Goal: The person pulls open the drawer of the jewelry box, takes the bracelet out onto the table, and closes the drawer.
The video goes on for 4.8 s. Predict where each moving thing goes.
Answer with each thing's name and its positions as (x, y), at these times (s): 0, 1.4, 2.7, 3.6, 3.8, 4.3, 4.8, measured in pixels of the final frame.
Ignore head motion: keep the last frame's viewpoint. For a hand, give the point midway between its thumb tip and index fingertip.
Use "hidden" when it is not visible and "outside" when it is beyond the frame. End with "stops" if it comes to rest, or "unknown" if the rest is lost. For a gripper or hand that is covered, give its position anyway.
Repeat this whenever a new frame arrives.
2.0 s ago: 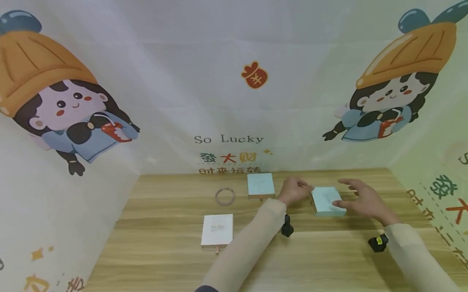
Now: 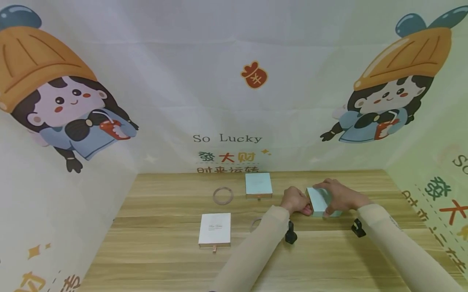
left hand: (299, 199) (297, 200) (285, 199) (277, 201) (275, 200) (276, 202) (287, 191)

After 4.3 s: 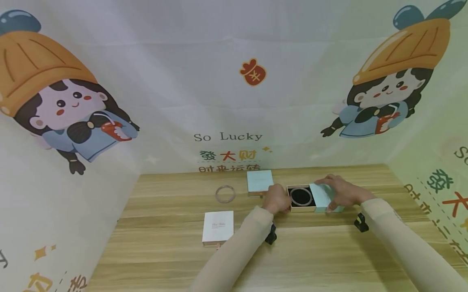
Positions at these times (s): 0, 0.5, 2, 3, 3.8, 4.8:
translucent mauve bangle bracelet: (301, 196) (301, 196) (306, 196) (305, 195) (306, 192) (313, 201)
left hand: (278, 199) (289, 189) (296, 196) (297, 196) (300, 192) (307, 200)

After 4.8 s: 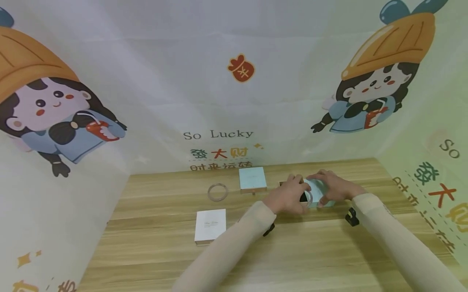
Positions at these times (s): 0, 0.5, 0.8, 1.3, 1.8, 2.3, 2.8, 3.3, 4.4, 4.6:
translucent mauve bangle bracelet: (304, 197) (312, 224) (316, 238) (319, 253) stops
left hand: (298, 196) (306, 221) (309, 234) (313, 248) (315, 250) (315, 235) (300, 206) (283, 187) (272, 190) (272, 190)

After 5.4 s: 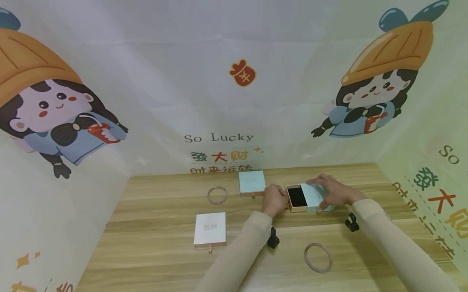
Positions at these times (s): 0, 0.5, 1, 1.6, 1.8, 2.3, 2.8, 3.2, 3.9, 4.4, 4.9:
left hand: (278, 194) (284, 193) (287, 194) (291, 194) (291, 194) (290, 192) (294, 180) (296, 182) (294, 184) (291, 192) (290, 200)
right hand: (300, 192) (300, 192) (300, 192) (300, 192) (300, 192) (301, 191) (309, 184) (319, 197) (319, 197) (318, 193) (311, 186)

